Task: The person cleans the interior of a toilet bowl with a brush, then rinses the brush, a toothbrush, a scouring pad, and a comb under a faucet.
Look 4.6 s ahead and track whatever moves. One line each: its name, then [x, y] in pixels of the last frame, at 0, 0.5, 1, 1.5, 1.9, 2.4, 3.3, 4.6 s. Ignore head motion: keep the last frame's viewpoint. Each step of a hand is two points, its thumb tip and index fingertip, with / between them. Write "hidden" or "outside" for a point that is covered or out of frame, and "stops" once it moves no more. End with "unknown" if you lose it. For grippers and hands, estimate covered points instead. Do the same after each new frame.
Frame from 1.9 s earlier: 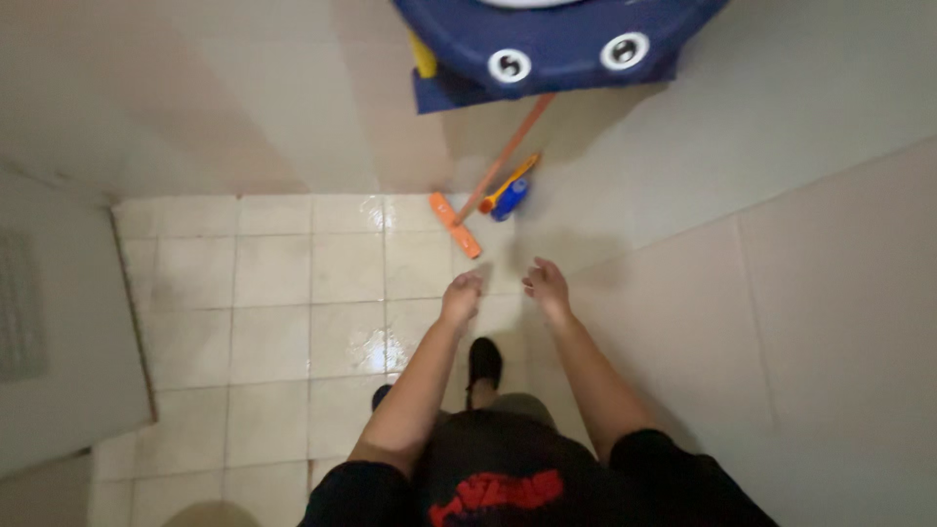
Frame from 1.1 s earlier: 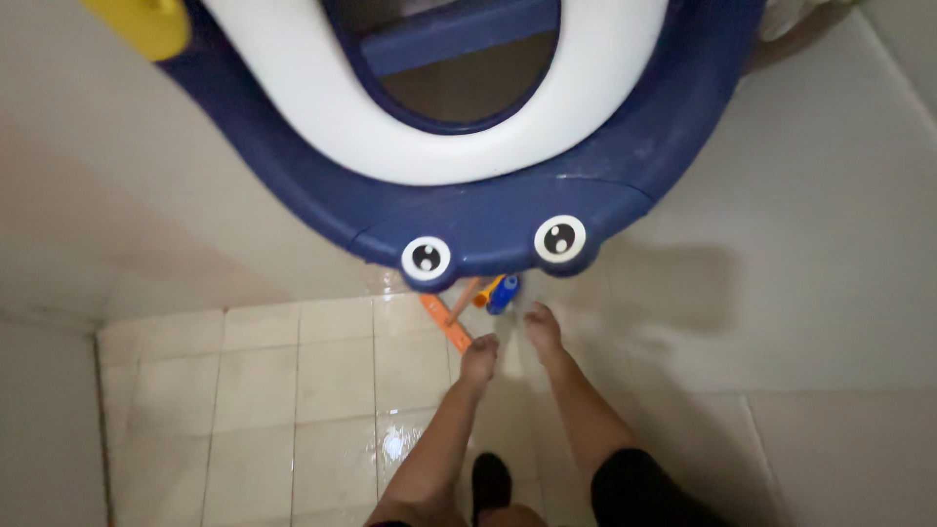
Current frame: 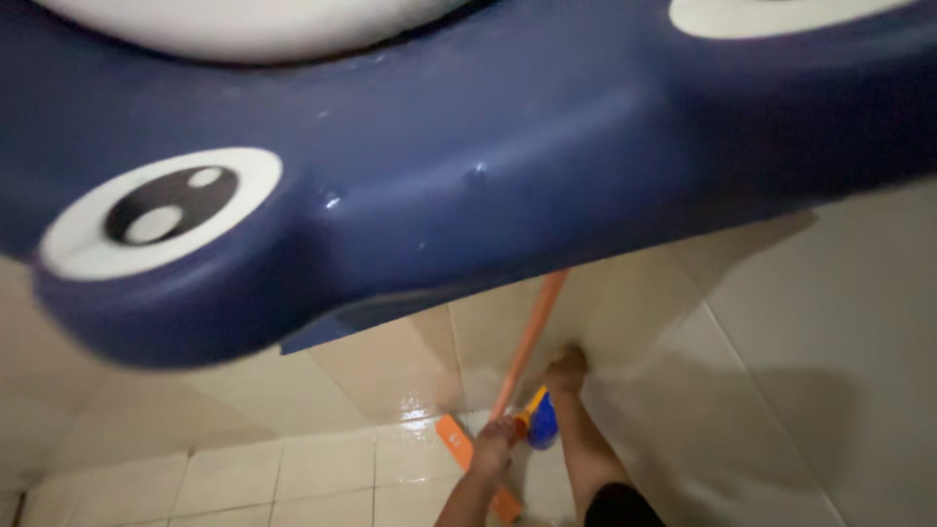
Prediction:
yellow toilet brush with orange bristles: [537, 398] [521, 376] [490, 441] outside outside outside hidden hidden
left hand: [512, 422]/[519, 428] [498, 413]/[505, 417] [493, 431]/[500, 433] [434, 525]/outside outside outside outside outside
right hand: [543, 358]/[554, 346] [530, 353]/[528, 345] [507, 416]/[507, 406] outside outside outside outside outside

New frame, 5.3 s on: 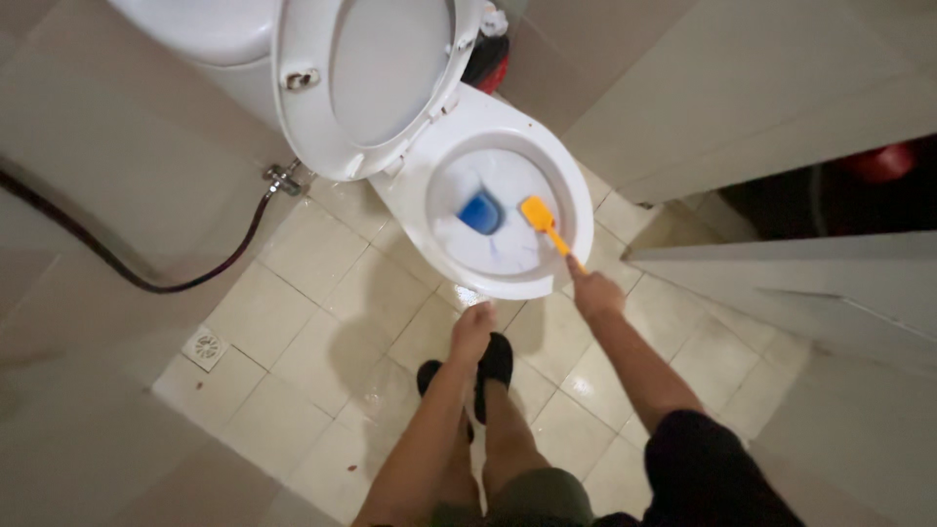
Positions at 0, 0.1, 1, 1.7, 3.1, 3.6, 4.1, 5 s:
yellow toilet brush with orange bristles: [556, 239] [551, 245] [557, 246] [533, 282] [538, 240] [530, 207] [523, 203] [535, 225]
left hand: [490, 311]/[490, 309] [491, 311]/[490, 307] [495, 306]/[494, 299] [500, 310]/[499, 302] [515, 275]/[513, 266] [482, 272]/[481, 265] [471, 267]/[470, 262] [473, 275]/[472, 271]
right hand: [585, 285]/[571, 257] [571, 289]/[558, 264] [581, 293]/[567, 262] [560, 315]/[557, 286] [572, 278]/[553, 249] [547, 262]/[537, 228] [541, 254]/[535, 225] [550, 280]/[548, 250]

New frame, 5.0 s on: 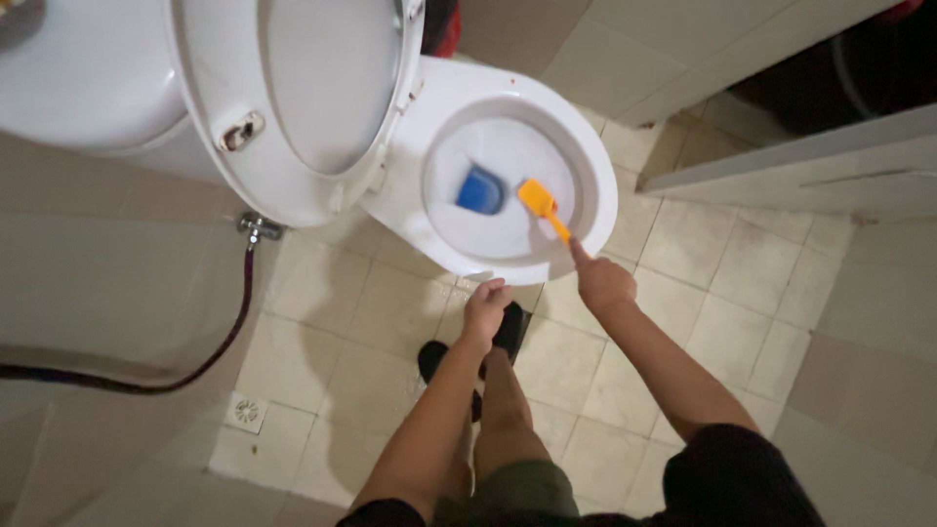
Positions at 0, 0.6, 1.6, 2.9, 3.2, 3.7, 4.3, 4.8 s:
yellow toilet brush with orange bristles: [555, 221] [526, 260] [521, 262] [453, 241] [493, 191] [456, 197] [525, 170] [522, 169]
left hand: [506, 293]/[502, 286] [510, 296]/[507, 288] [509, 293]/[506, 286] [461, 287]/[463, 280] [445, 285]/[447, 276] [435, 287]/[433, 282] [455, 282]/[455, 274] [460, 278]/[458, 272]
right hand: [591, 276]/[578, 242] [556, 301]/[552, 269] [556, 288]/[551, 260] [469, 266]/[466, 253] [501, 216]/[493, 237] [466, 223]/[462, 220] [575, 216]/[543, 186] [576, 218]/[542, 191]

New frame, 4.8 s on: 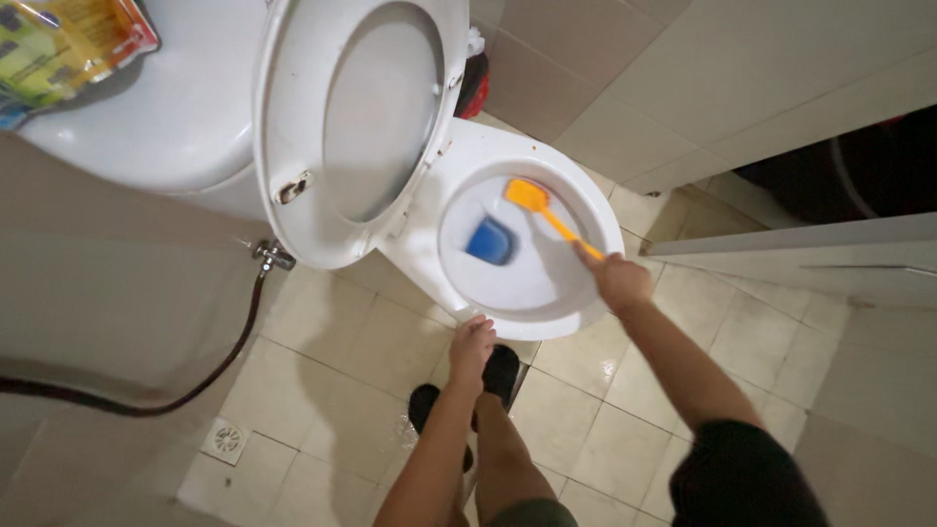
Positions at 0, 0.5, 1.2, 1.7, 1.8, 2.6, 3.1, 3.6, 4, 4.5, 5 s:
yellow toilet brush with orange bristles: [558, 222] [556, 220] [530, 240] [496, 272] [493, 269] [494, 265] [530, 257] [519, 250] [503, 254] [497, 274] [498, 240]
left hand: [490, 323]/[486, 316] [483, 324]/[480, 316] [486, 322]/[484, 314] [483, 324]/[480, 315] [484, 323]/[483, 314] [469, 324]/[468, 315] [473, 315]/[474, 308] [486, 313]/[481, 305] [484, 315]/[482, 308] [481, 312]/[481, 305] [476, 320]/[474, 315]
right hand: [608, 273]/[576, 244] [609, 269]/[577, 240] [579, 287]/[555, 257] [505, 292]/[502, 287] [501, 290]/[495, 288] [513, 300]/[519, 284] [567, 289]/[555, 264] [550, 274]/[533, 256] [515, 269]/[512, 253] [534, 310]/[533, 290] [505, 294]/[513, 280]

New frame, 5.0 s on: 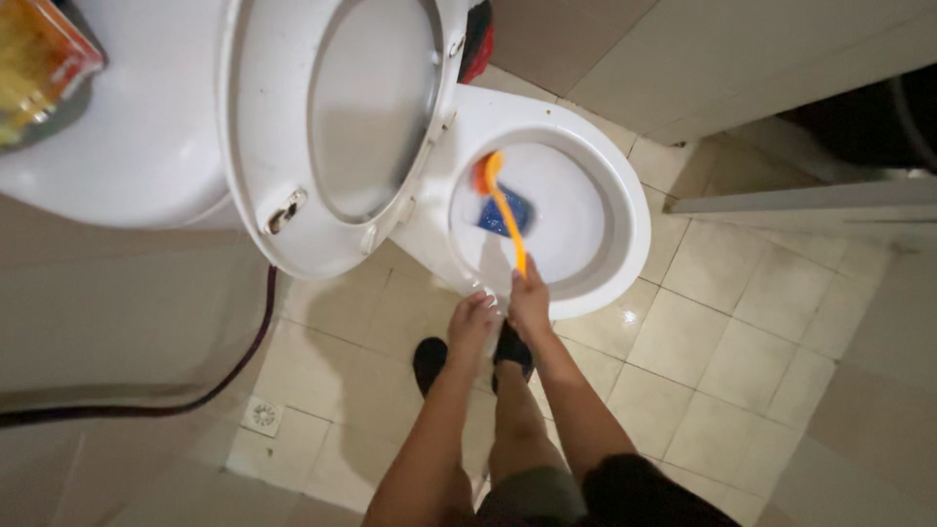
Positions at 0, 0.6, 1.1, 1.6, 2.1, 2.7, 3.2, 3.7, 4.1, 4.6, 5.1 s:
yellow toilet brush with orange bristles: [509, 220] [488, 250] [504, 262] [562, 224] [579, 235] [633, 256] [633, 265] [633, 281] [639, 254] [649, 257] [607, 293]
left hand: [487, 303]/[485, 297] [487, 306]/[489, 299] [490, 313]/[489, 304] [504, 311]/[502, 303] [522, 317]/[519, 307] [535, 315]/[529, 306] [542, 314]/[539, 306] [559, 322]/[554, 315] [558, 330]/[553, 323] [552, 323]/[549, 315] [535, 322]/[531, 314]
right hand: [517, 275]/[525, 260] [503, 296]/[513, 277] [525, 308]/[530, 281] [598, 263]/[579, 235] [613, 282]/[597, 251] [668, 309]/[648, 276] [672, 324]/[649, 287] [672, 340]/[648, 302] [678, 314]/[658, 277] [692, 312]/[671, 273] [653, 324]/[644, 297]

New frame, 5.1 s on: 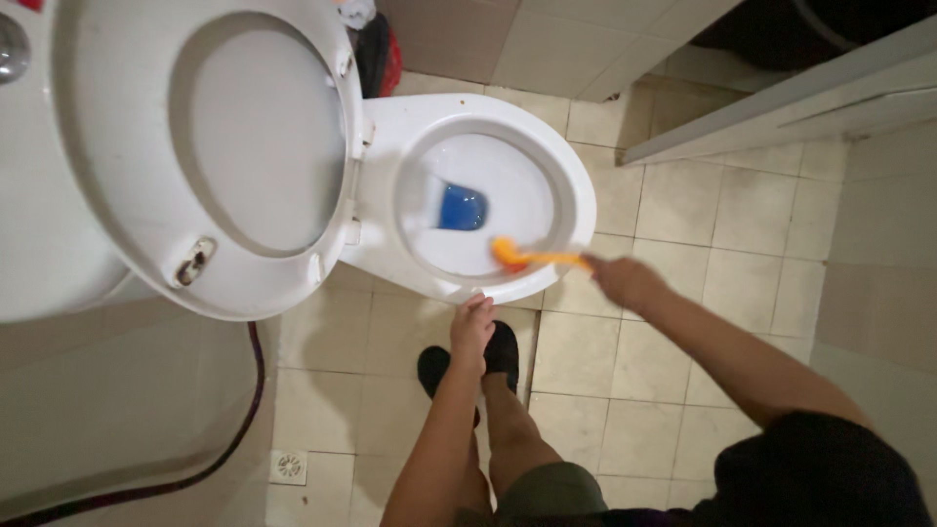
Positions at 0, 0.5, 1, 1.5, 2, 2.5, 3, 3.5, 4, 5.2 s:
yellow toilet brush with orange bristles: [550, 258] [452, 237] [492, 215] [472, 207] [453, 231] [458, 213] [525, 249] [545, 237] [543, 261] [471, 229]
left hand: [487, 303]/[484, 296] [463, 314]/[463, 306] [420, 318]/[418, 311] [429, 311]/[428, 305] [436, 308]/[438, 301] [445, 308]/[444, 298] [450, 315]/[450, 307] [444, 324]/[443, 317] [437, 323]/[440, 315] [436, 313]/[439, 307]
right hand: [600, 276]/[588, 252] [475, 271]/[472, 270] [477, 249]/[478, 247] [474, 249]/[475, 244] [500, 261]/[497, 252] [469, 252]/[466, 254] [512, 279]/[506, 278] [558, 272]/[562, 267] [582, 287]/[574, 258] [490, 245]/[496, 238]

